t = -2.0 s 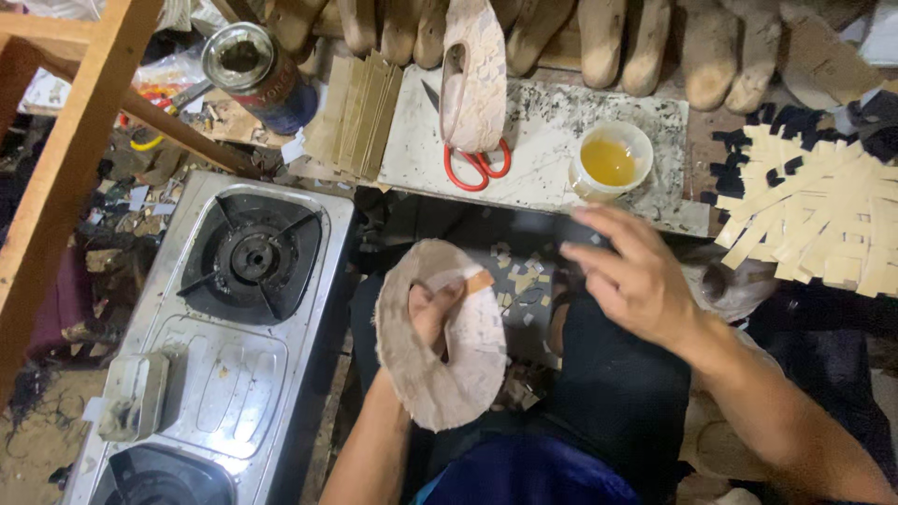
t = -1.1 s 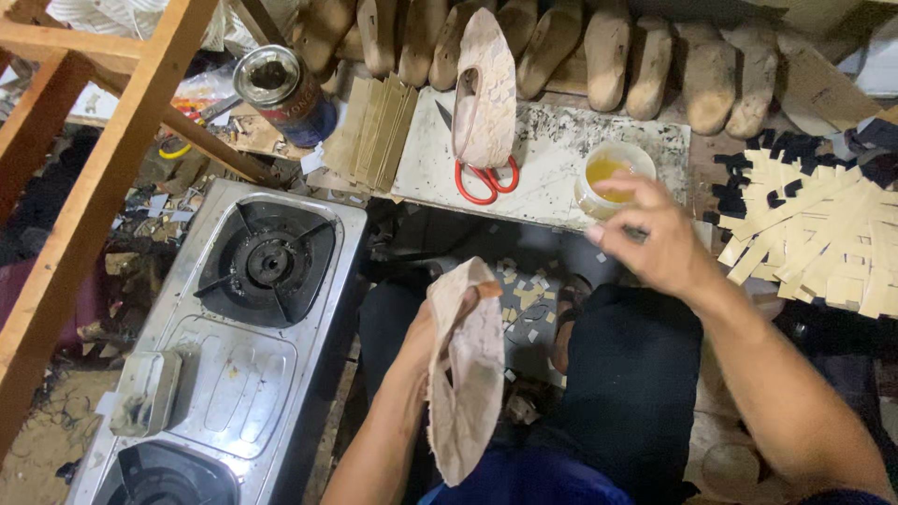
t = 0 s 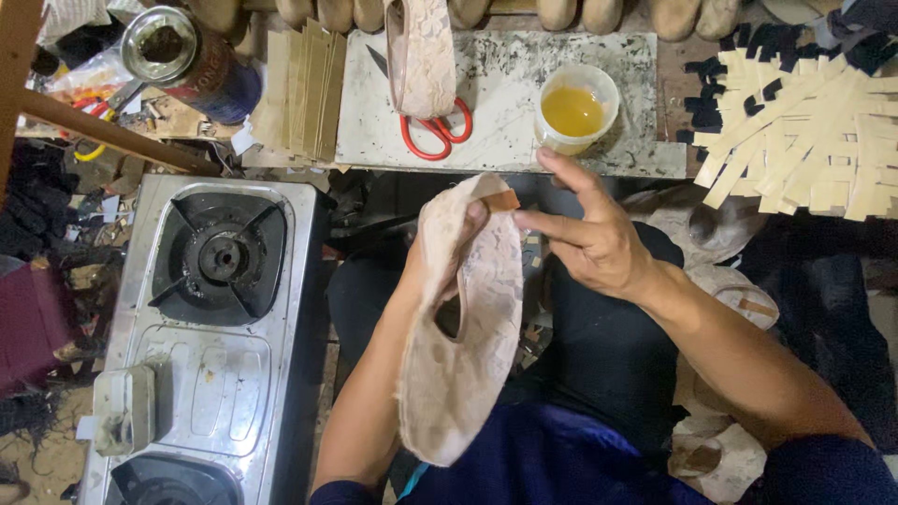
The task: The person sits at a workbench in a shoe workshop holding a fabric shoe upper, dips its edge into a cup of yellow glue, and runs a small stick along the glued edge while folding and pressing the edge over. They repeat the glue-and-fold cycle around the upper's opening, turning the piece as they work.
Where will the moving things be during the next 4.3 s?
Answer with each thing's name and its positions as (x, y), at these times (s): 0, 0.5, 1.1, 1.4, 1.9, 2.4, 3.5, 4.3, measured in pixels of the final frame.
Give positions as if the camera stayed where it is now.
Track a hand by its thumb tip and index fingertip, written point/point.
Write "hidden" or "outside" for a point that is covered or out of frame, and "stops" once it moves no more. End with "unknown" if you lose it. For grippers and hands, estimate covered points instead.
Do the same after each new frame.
pale pink lace shoe upper: (462, 317) (478, 302) (470, 288) (483, 292) (479, 306) (486, 293) (466, 290) (453, 284)
left hand: (489, 202)/(490, 204) (485, 200)/(499, 181) (468, 183)/(484, 174) (480, 191)/(494, 169) (477, 204)/(498, 185) (470, 193)/(485, 180) (476, 214)/(495, 223) (452, 208)/(471, 186)
right hand: (552, 235)/(517, 221) (526, 245)/(524, 185) (553, 142)/(575, 121) (554, 224)/(544, 196) (554, 241)/(522, 226) (531, 250)/(520, 201) (542, 266)/(524, 228) (543, 259)/(525, 236)

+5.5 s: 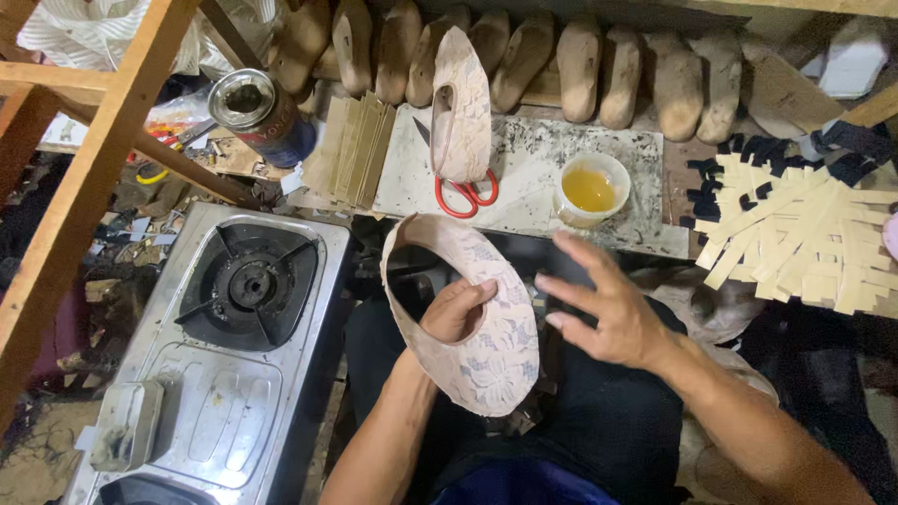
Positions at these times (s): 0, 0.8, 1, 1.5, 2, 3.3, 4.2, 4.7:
pale pink lace shoe upper: (464, 317) (468, 328) (460, 327) (392, 293) (423, 316) (435, 308) (426, 324) (435, 342)
left hand: (488, 286)/(512, 288) (496, 296)/(521, 296) (486, 293)/(510, 301) (429, 286)/(436, 297) (470, 299)/(477, 319) (495, 301)/(515, 306) (488, 307)/(510, 305) (501, 321)/(514, 307)
right hand: (557, 319)/(542, 285) (561, 311)/(532, 298) (557, 320)/(531, 307) (499, 324)/(497, 270) (565, 279)/(561, 253) (568, 334)/(554, 306) (564, 329)/(549, 325) (570, 241)/(577, 220)

